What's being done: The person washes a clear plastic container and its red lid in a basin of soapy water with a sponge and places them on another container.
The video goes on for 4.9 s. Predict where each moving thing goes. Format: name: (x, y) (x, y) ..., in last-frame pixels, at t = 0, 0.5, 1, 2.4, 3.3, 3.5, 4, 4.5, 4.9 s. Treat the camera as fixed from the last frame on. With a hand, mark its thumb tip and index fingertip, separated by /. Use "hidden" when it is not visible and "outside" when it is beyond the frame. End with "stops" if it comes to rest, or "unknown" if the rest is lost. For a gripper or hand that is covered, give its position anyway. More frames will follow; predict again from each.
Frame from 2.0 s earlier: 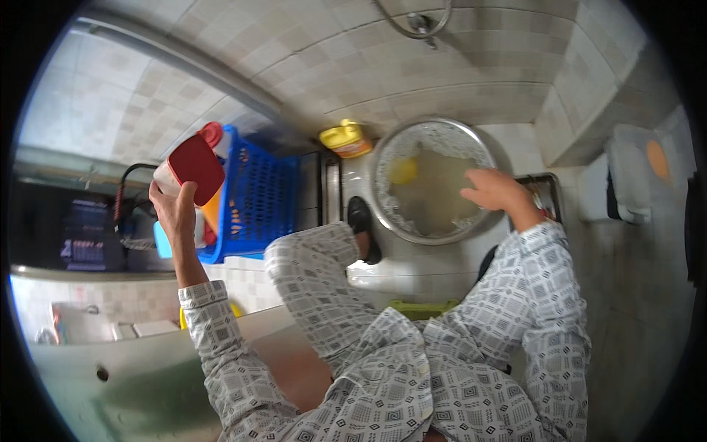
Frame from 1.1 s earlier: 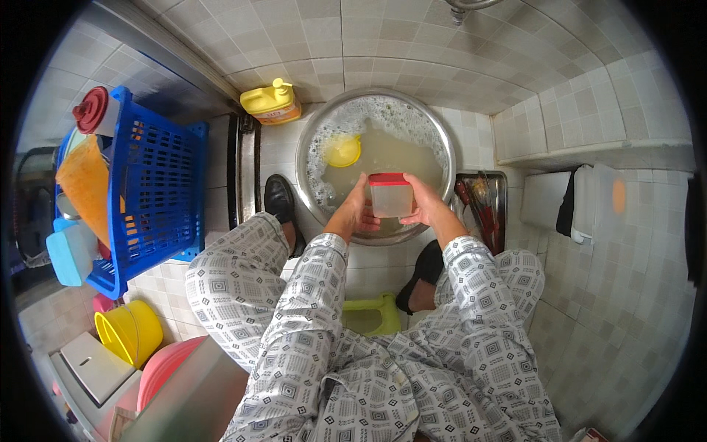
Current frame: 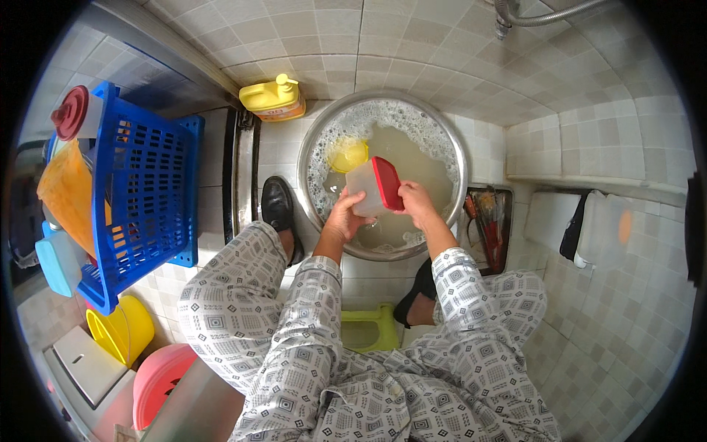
clear plastic container: (366, 188) (378, 186) (375, 192) (375, 192) (384, 193) (366, 179) (375, 188) (366, 185) (372, 194)
red square lid: (388, 183) (396, 187) (392, 189) (389, 192) (408, 192) (390, 183) (405, 187) (417, 180) (423, 179)
left hand: (363, 192)/(362, 181) (378, 191)/(374, 180) (372, 191)/(372, 184) (372, 184)/(366, 184) (384, 198)/(359, 170) (361, 178)/(349, 163) (366, 185)/(369, 179) (355, 181)/(366, 183) (341, 179)/(367, 187)
right hand: (397, 188)/(391, 187) (383, 196)/(391, 187) (386, 198)/(384, 196) (394, 206)/(393, 202) (400, 208)/(400, 204) (404, 201)/(403, 200) (387, 190)/(389, 183) (405, 182)/(399, 186) (431, 176)/(411, 178)

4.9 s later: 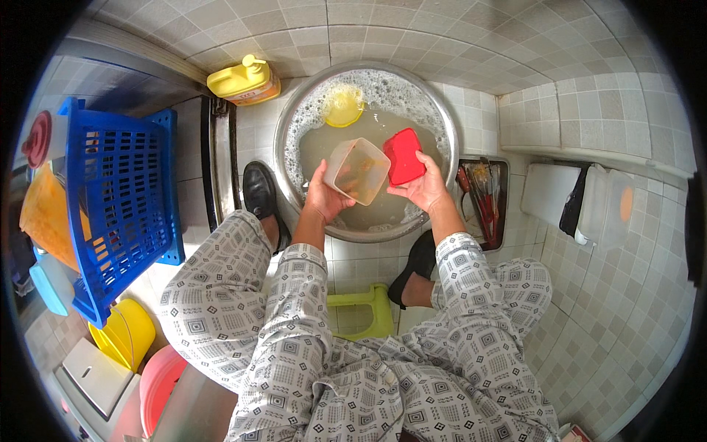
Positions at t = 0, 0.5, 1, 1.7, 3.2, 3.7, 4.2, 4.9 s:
clear plastic container: (357, 171) (352, 164) (356, 165) (352, 179) (367, 157) (375, 166) stops
red square lid: (404, 156) (380, 141) stops
round yellow sponge: (344, 106) (344, 106) (344, 106) (344, 106) (310, 165) (358, 168) (326, 168) (329, 170)
left hand: (323, 159)/(351, 164) (323, 162)/(353, 165) (336, 170)/(365, 176) (329, 174)/(355, 174) (334, 153)/(352, 150) (350, 155)/(359, 162) stops
right hand: (419, 149)/(398, 152) (413, 154)/(424, 154) (379, 150)/(375, 146) (382, 159)/(374, 165) (351, 173)/(350, 165) (392, 201)/(380, 177) (361, 190)/(352, 174) (361, 181)/(353, 172)

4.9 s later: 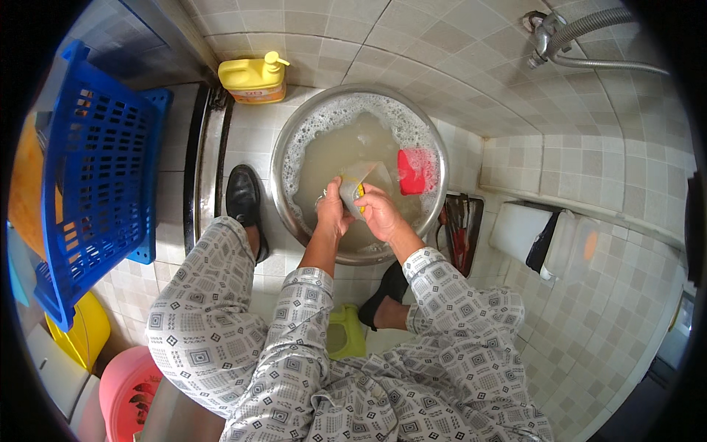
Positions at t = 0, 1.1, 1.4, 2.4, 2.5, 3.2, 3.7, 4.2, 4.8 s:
clear plastic container: (362, 187) (361, 186) (364, 177) (359, 181) (361, 181) (366, 185) (372, 189) (361, 177) (352, 163)
round yellow sponge: (358, 196) (366, 190) (351, 190) (371, 193) (372, 192) (361, 181) (364, 193) (367, 203) (383, 200)
left hand: (338, 177)/(348, 183) (336, 165)/(354, 175) (341, 173)/(356, 173) (342, 171)/(347, 169) (348, 174)/(352, 172) (351, 181)/(362, 181) (367, 181)/(359, 183) (359, 173)/(341, 166) (361, 174)/(330, 145)
right hand: (353, 203)/(345, 193) (366, 216)/(361, 202) (352, 206)/(350, 200) (370, 213)/(365, 196) (364, 200)/(359, 187) (372, 177)/(356, 173) (365, 212)/(359, 197) (360, 206)/(356, 194) (379, 204)/(380, 194)

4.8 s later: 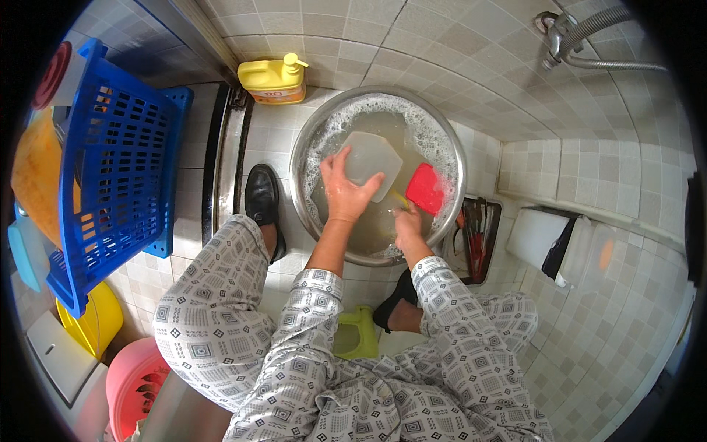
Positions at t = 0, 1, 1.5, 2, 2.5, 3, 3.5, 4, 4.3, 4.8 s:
clear plastic container: (369, 166) (375, 188) (371, 185) (355, 182) (354, 194) (363, 200) (362, 210) (350, 185) (355, 188) (370, 196)
round yellow sponge: (400, 203) (362, 208) (366, 204) (387, 201) (399, 183) (378, 202) (377, 184) (378, 205) (382, 194) (377, 207)
left hand: (377, 177)/(347, 148) (354, 170)/(365, 184) (351, 173)/(358, 180) (348, 178)/(349, 175) (328, 177)/(347, 182) (344, 179)/(359, 185) (349, 184)/(355, 190) (325, 177)/(341, 174) (342, 184)/(350, 180) (352, 182)/(362, 186)
right hand: (396, 207)/(397, 198) (370, 214)/(361, 201) (362, 207)/(360, 198) (400, 189)/(391, 194) (401, 185)/(396, 174) (384, 193)/(380, 183) (383, 193)/(377, 181) (386, 191)/(381, 191) (388, 181)/(381, 179) (349, 232)/(351, 207)

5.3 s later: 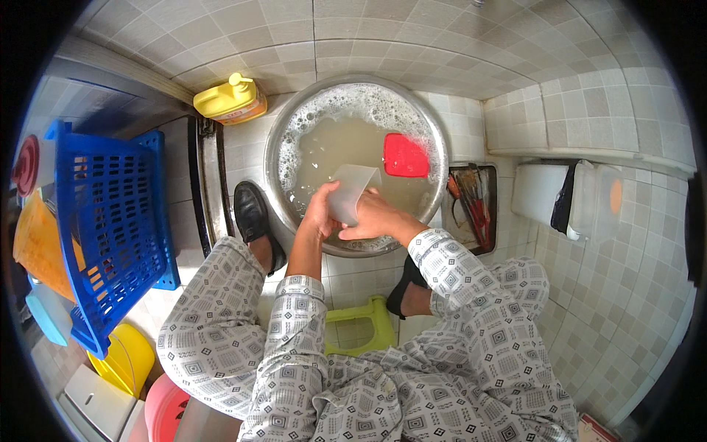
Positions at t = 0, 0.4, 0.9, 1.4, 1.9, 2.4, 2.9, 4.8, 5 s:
clear plastic container: (353, 192) (356, 192) (357, 194) (356, 184) (346, 175) (327, 180) (339, 189) (370, 170) (367, 167)
round yellow sponge: (353, 191) (346, 187) (355, 191) (349, 191) (342, 191) (368, 179) (355, 171) (398, 175) (395, 176)
left hand: (337, 181)/(350, 185) (331, 182)/(352, 186) (333, 187)/(353, 186) (328, 180)/(344, 180) (311, 171)/(334, 165) (300, 178)/(326, 177) (313, 175)/(336, 179) (352, 188)/(334, 161) (348, 183)/(328, 154)
right hand: (347, 236)/(343, 209) (338, 236)/(340, 199) (342, 241)/(350, 192) (338, 222)/(343, 203) (340, 210)/(336, 199) (381, 187)/(379, 178) (363, 167)/(365, 159) (385, 188)/(385, 182) (383, 198)/(386, 185)

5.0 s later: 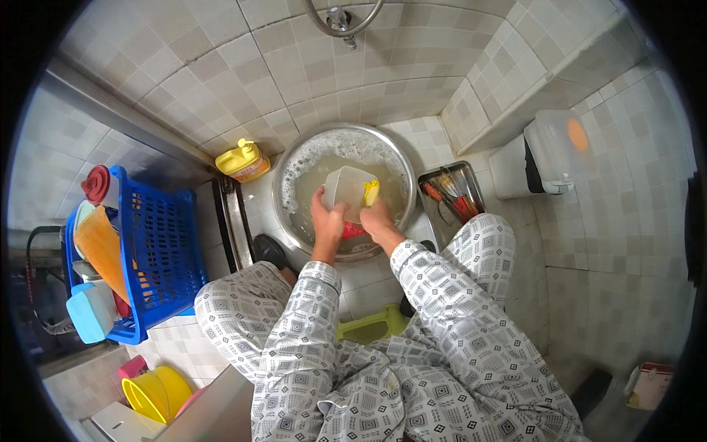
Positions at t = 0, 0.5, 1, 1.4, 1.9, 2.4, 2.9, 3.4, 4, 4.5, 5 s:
clear plastic container: (348, 190) (351, 206) (322, 210) (326, 210) (326, 212) (342, 211) (339, 211) (320, 210) (347, 209) (319, 183) (321, 195)
round yellow sponge: (371, 192) (371, 210) (368, 212) (373, 207) (326, 183) (343, 179) (359, 186) (346, 191) (343, 181) (348, 205) (356, 190)
left hand: (336, 204)/(319, 188) (357, 221)/(326, 199) (329, 223)/(327, 224) (321, 201)/(322, 204) (316, 191)/(321, 191) (328, 189)/(336, 192) (321, 192)/(329, 196) (314, 200)/(315, 192) (344, 203)/(348, 196) (323, 187)/(323, 180) (339, 210)/(338, 205)
right hand: (366, 210)/(367, 202) (364, 221)/(365, 219) (368, 207)/(365, 211) (371, 202)/(373, 200) (332, 189)/(335, 179) (346, 185)/(345, 177) (364, 188)/(357, 193) (362, 185)/(352, 182) (354, 171)/(340, 184) (350, 185)/(340, 187) (330, 186)/(334, 189)

